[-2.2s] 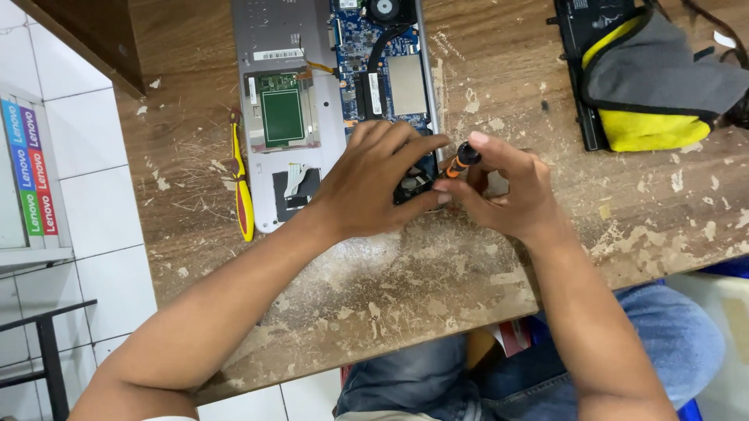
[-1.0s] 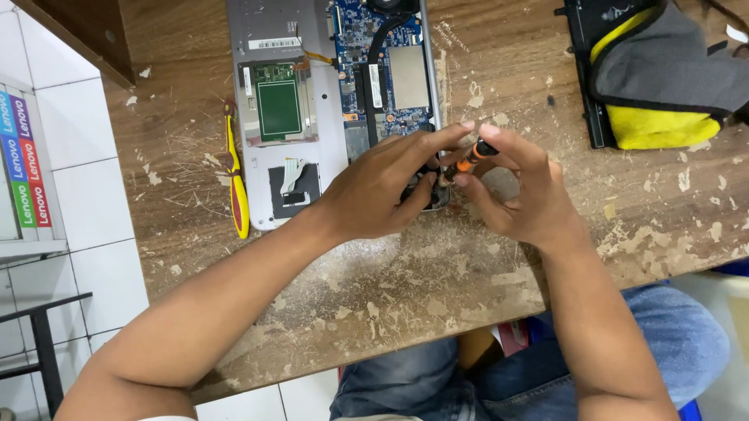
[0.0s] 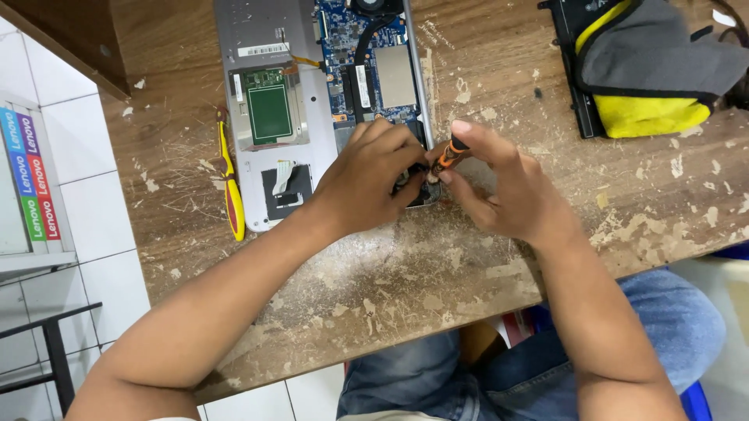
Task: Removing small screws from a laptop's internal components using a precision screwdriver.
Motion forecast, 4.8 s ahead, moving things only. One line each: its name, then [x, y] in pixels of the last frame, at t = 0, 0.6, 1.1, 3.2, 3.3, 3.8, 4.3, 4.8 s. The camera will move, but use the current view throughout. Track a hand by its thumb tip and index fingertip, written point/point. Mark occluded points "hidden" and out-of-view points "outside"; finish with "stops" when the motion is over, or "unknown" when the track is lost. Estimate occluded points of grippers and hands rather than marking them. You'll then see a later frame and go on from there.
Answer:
left hand: [421, 178]/[424, 169] [430, 211]/[421, 168] [429, 199]/[426, 165] [433, 170]/[448, 139] [433, 170]/[448, 140] [434, 174]/[449, 143] [437, 176]/[441, 130] [440, 180]/[440, 124]

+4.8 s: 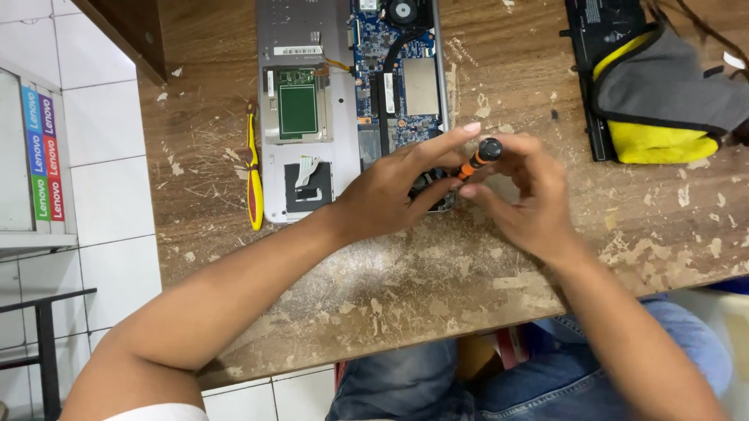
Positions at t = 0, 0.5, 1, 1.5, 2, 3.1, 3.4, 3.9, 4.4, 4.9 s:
left hand: [460, 190]/[468, 135] [455, 172]/[467, 129] [455, 177]/[468, 132] [437, 165]/[467, 134] [435, 217]/[439, 180] [433, 186]/[433, 180] stops
right hand: [465, 190]/[486, 149] [458, 183]/[476, 149] [457, 189]/[499, 132] [462, 183]/[479, 137] [465, 178]/[497, 125] [462, 181]/[496, 132] [465, 182]/[502, 133] [464, 186]/[504, 141] [466, 182]/[501, 135] [465, 184]/[494, 144]

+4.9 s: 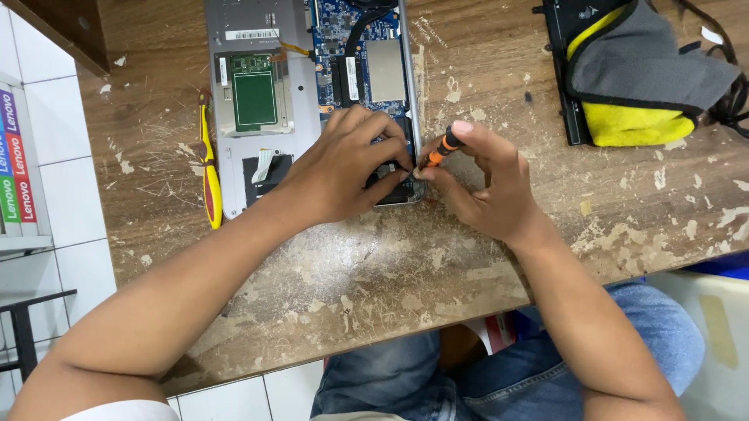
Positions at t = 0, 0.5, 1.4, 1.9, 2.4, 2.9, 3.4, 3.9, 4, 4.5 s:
orange and black precision screwdriver: [439, 153] [438, 151] [430, 135] [446, 126] [447, 124] [443, 129] [446, 125] [442, 126] stops
left hand: [399, 174]/[398, 169] [401, 180]/[399, 169] [412, 196]/[404, 160] [403, 164]/[408, 154] [398, 158]/[405, 154] [399, 164]/[403, 155] stops
right hand: [430, 172]/[455, 129] [427, 168]/[455, 119] [423, 154]/[431, 100] [436, 145]/[456, 90] [441, 138]/[462, 84] [439, 146]/[459, 86] [438, 142]/[462, 84] [435, 145]/[458, 85] [430, 150]/[456, 90] [428, 150]/[451, 86]

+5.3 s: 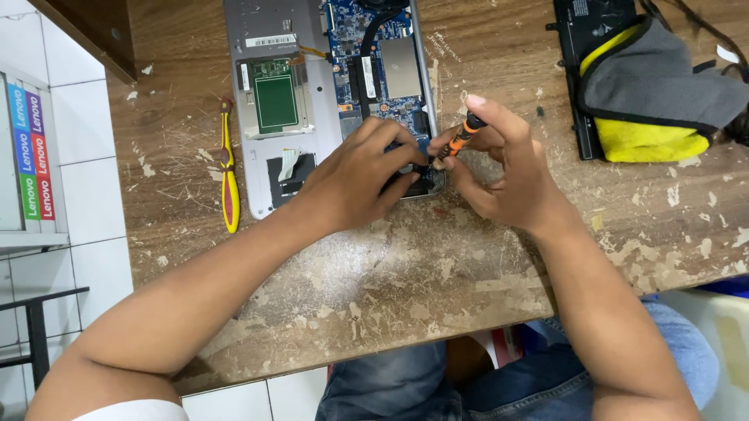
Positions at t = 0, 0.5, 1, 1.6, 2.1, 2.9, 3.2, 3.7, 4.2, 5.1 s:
left hand: [411, 175]/[413, 167] [412, 175]/[417, 167] [411, 174]/[415, 166] [413, 180]/[417, 166] [416, 199]/[418, 168] [415, 200]/[421, 161] [417, 199]/[422, 160] [427, 199]/[426, 158] [427, 191]/[426, 160] [422, 186]/[428, 159]

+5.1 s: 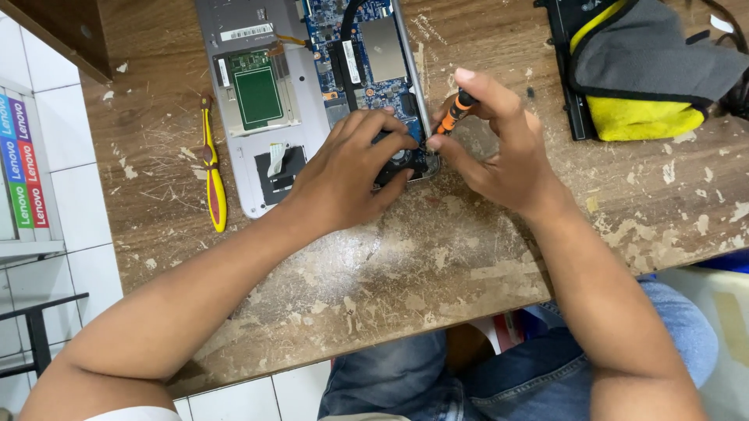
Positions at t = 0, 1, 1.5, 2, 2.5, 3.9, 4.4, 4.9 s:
left hand: [411, 176]/[416, 147] [411, 177]/[415, 148] [411, 177]/[416, 156] [408, 177]/[422, 134] [410, 178]/[421, 139] [414, 184]/[415, 163] [413, 184]/[410, 156] [415, 185]/[410, 154]
right hand: [431, 138]/[463, 81] [434, 141]/[461, 84] [444, 134]/[462, 84] [443, 130]/[473, 69] [443, 134]/[467, 77] [436, 136]/[467, 77] [437, 132]/[467, 75] [442, 127]/[475, 68]

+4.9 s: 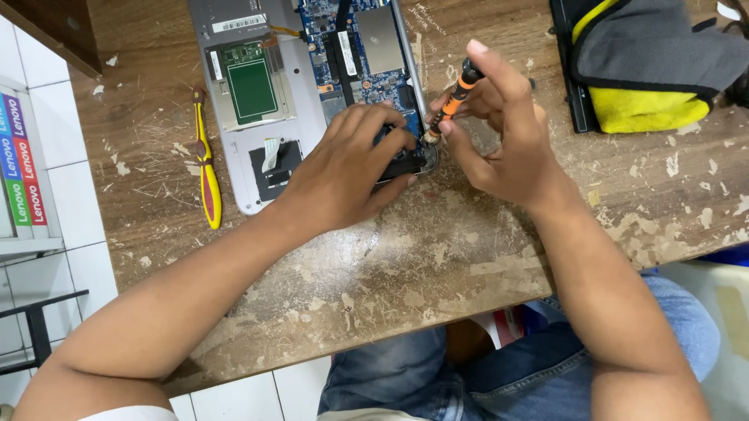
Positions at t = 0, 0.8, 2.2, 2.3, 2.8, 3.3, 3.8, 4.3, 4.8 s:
right hand: [441, 119]/[475, 57] [430, 131]/[462, 65] [426, 135]/[465, 64] [432, 128]/[470, 58] [441, 125]/[468, 65] [430, 135]/[460, 72] [430, 128]/[466, 61] stops

